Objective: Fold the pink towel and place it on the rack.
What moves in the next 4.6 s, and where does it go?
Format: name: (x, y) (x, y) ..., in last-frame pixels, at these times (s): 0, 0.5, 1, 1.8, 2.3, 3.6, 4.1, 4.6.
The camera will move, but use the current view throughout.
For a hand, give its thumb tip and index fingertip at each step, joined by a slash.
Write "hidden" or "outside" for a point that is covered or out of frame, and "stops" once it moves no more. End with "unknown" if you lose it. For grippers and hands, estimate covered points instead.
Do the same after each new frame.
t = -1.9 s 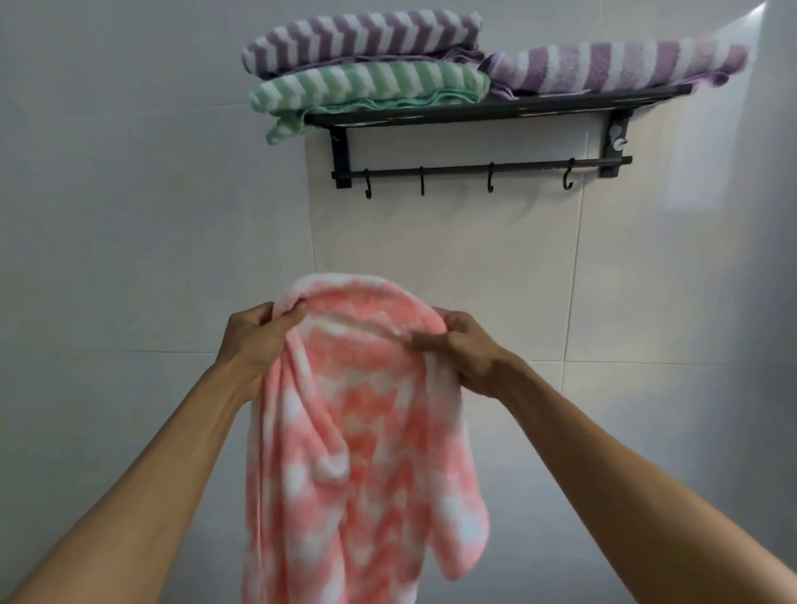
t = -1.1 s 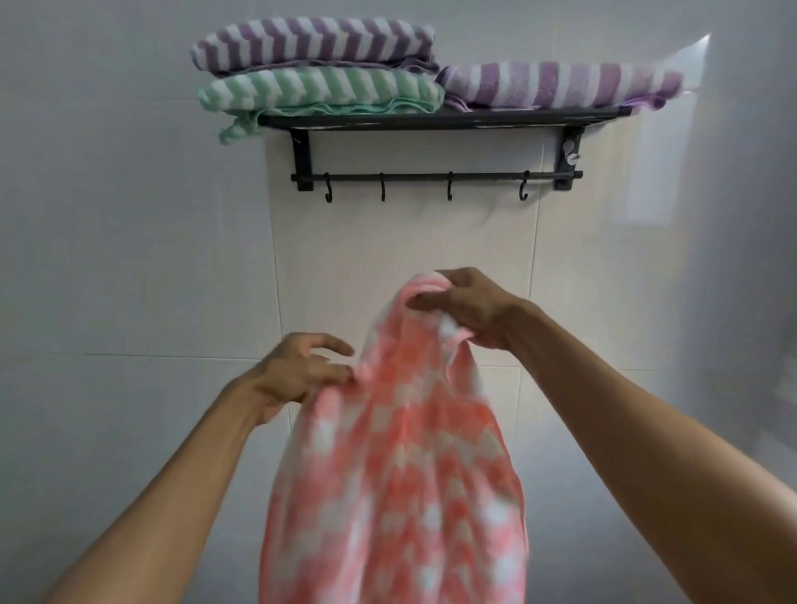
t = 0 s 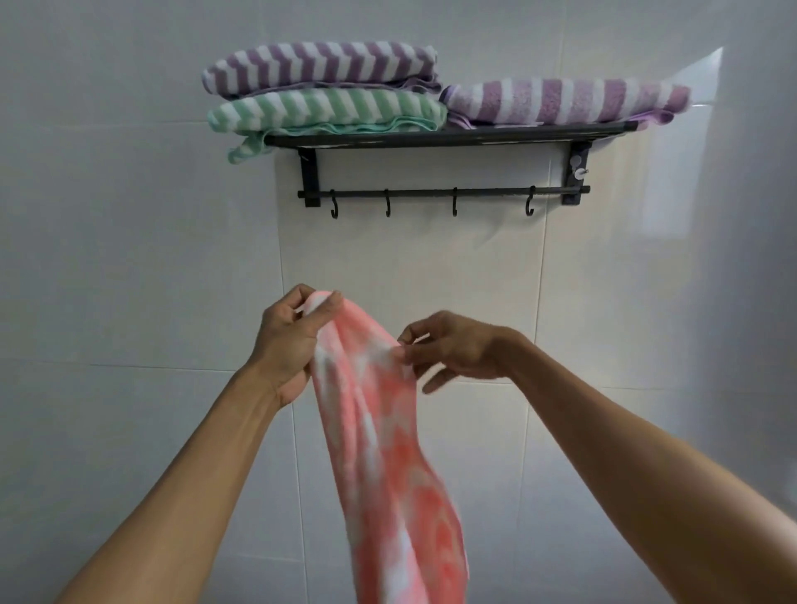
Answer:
pink and white checkered towel: (389, 455) (386, 465) (364, 462) (366, 462) (356, 458) (437, 480) (437, 474) (368, 454)
left hand: (343, 298)/(324, 313) (337, 297)/(333, 305) (275, 306)/(268, 312) (264, 325)/(258, 329) (232, 316)/(227, 328) (379, 335)/(375, 323) (398, 343)/(393, 324) (277, 323)/(280, 296)
right hand: (395, 355)/(399, 361) (373, 372)/(385, 370) (428, 333)/(427, 349) (463, 379)/(474, 393) (460, 380)/(465, 387) (389, 324)/(399, 333) (402, 314)/(411, 326) (449, 444)/(467, 439)

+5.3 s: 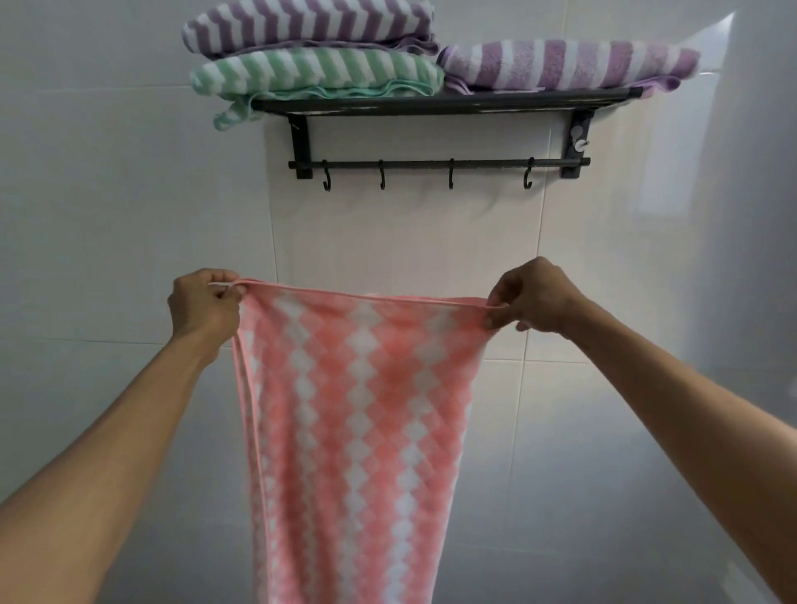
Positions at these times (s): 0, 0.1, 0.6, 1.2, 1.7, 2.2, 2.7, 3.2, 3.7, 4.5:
pink and white checkered towel: (355, 436) (366, 441) (412, 442) (415, 421) (411, 483) (408, 479) (406, 494) (391, 504) (404, 521) (381, 522)
left hand: (241, 290)/(240, 281) (247, 293)/(251, 287) (270, 285)/(282, 290) (290, 250)/(283, 246) (323, 372)/(313, 389) (303, 350)/(309, 363) (313, 420)/(308, 429) (300, 382)/(304, 387) (284, 407)/(291, 405) (281, 403)/(291, 407)
right hand: (487, 327)/(492, 308) (491, 325)/(494, 305) (503, 310)/(521, 305) (529, 246)/(533, 249) (518, 367)/(519, 390) (518, 370)/(496, 390) (488, 448)/(476, 438) (496, 393)/(481, 400) (503, 409)/(486, 417) (497, 418)/(484, 417)

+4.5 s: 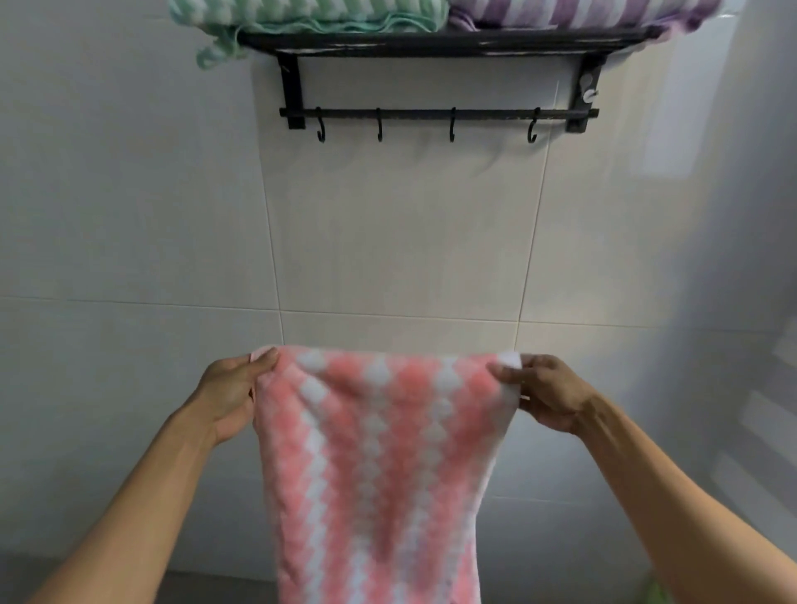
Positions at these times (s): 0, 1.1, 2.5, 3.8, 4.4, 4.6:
pink and white checkered towel: (380, 467) (394, 478) (404, 475) (398, 464) (401, 461) (399, 413)
left hand: (280, 357)/(290, 361) (285, 356)/(279, 342) (299, 360)/(286, 331) (314, 348)/(313, 356) (299, 366)/(302, 363) (298, 338)/(271, 332)
right hand: (493, 371)/(480, 371) (501, 365)/(499, 349) (514, 348)/(510, 323) (509, 344)/(479, 370) (499, 361)/(483, 370) (503, 338)/(490, 350)

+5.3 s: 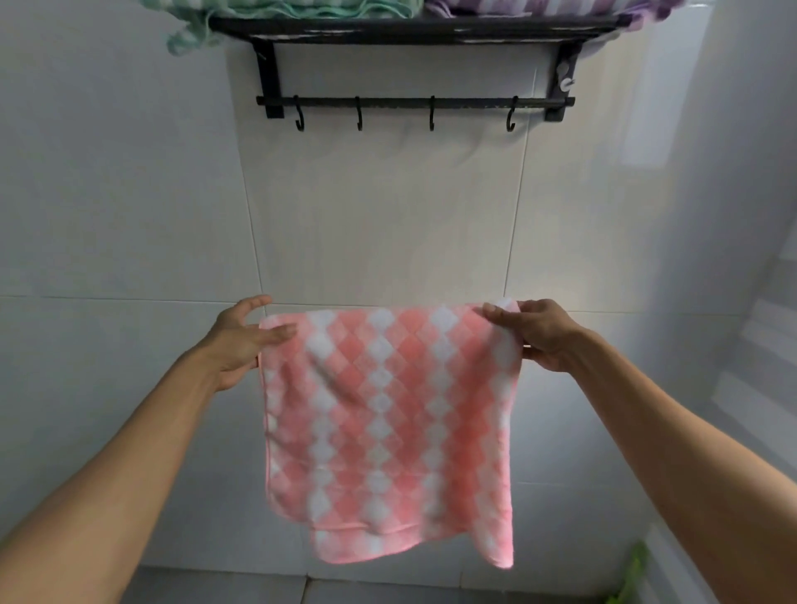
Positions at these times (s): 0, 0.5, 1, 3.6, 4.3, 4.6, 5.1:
pink and white checkered towel: (389, 423) (374, 412) (375, 408) (368, 376) (344, 380) (337, 363) (408, 360)
left hand: (297, 330)/(277, 301) (286, 347)/(273, 314) (279, 342)/(270, 329) (258, 343)/(276, 357) (243, 375)/(247, 382) (233, 350)/(239, 353) (275, 323)/(249, 291)
right hand: (482, 309)/(488, 318) (486, 338)/(481, 320) (489, 328)/(485, 327) (481, 354)/(486, 367) (435, 379)/(436, 380) (436, 350)/(437, 356) (549, 342)/(570, 311)

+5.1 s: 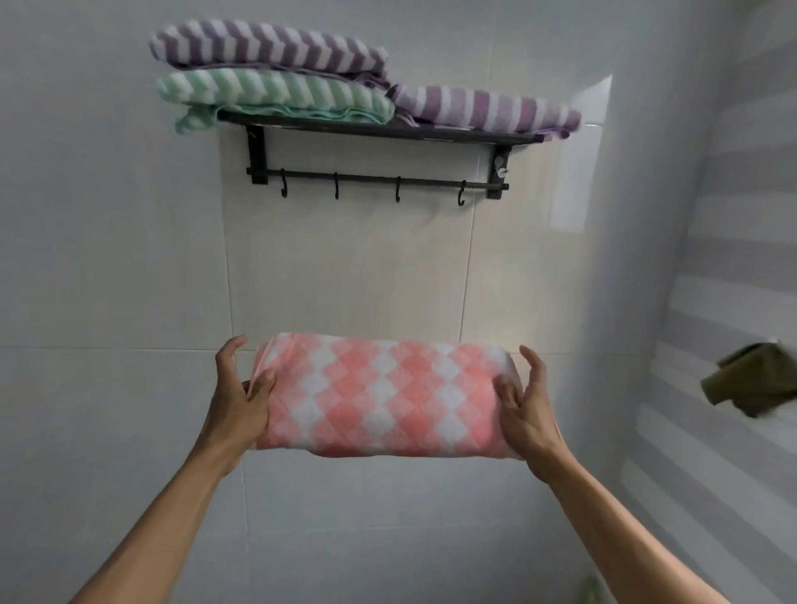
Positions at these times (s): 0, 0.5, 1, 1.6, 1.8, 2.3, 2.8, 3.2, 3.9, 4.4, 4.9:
pink and white checkered towel: (386, 396) (596, 435) (610, 209) (533, 69) (519, 47) (499, 61) (497, 70) stops
left hand: (271, 365)/(247, 338) (455, 390)/(456, 369) (441, 164)/(446, 145) (415, 15)/(414, 8) outside (414, 46)/(419, 47) (407, 57)/(408, 66) outside/(440, 36) (473, 33)/(455, 38) (480, 152)/(469, 164) (593, 321)/(584, 328)
right hand: (501, 376)/(516, 350) (699, 401)/(694, 385) (727, 195)/(725, 170) (644, 49)/(650, 40) (620, 30)/(621, 24) (576, 69)/(570, 71) (578, 76)/(567, 88) (575, 30)/(564, 48) (544, 59)/(543, 52) (553, 166)/(545, 159) (685, 356)/(668, 336)

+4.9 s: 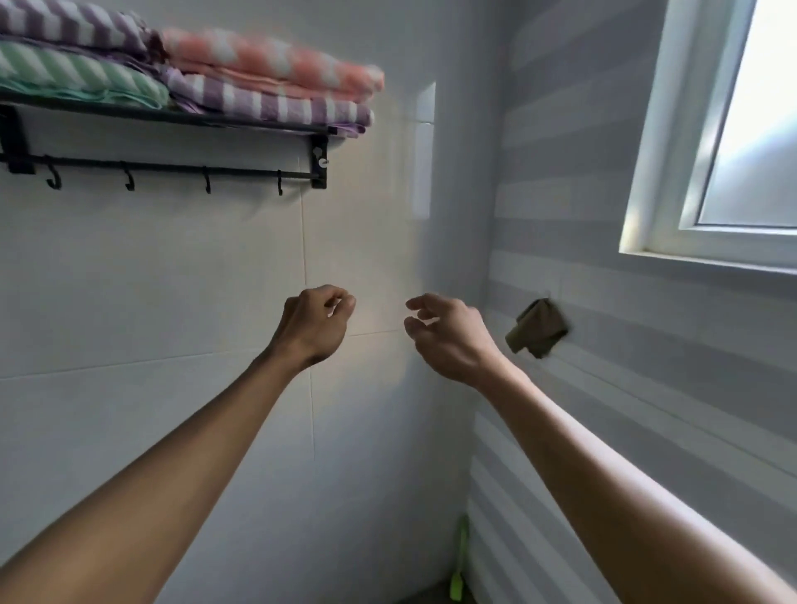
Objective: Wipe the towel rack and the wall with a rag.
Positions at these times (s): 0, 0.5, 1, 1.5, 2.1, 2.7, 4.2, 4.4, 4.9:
brown rag: (538, 328) (538, 328) (538, 328) (536, 325) (519, 314) (443, 356) (220, 265) (231, 265) (242, 245)
left hand: (350, 297)/(351, 304) (487, 408)/(479, 403) (503, 350)/(501, 349) (517, 318)/(519, 317) (504, 305)/(506, 308) (421, 332)/(431, 337) (203, 266)/(199, 267) (192, 247)/(191, 237) (221, 241)/(197, 213)
right hand: (411, 319)/(407, 304) (560, 426)/(551, 412) (565, 349)/(563, 341) (547, 327)/(560, 327) (545, 299)/(539, 302) (460, 344)/(443, 347) (222, 259)/(205, 274) (239, 252)/(229, 252) (260, 233)/(246, 226)

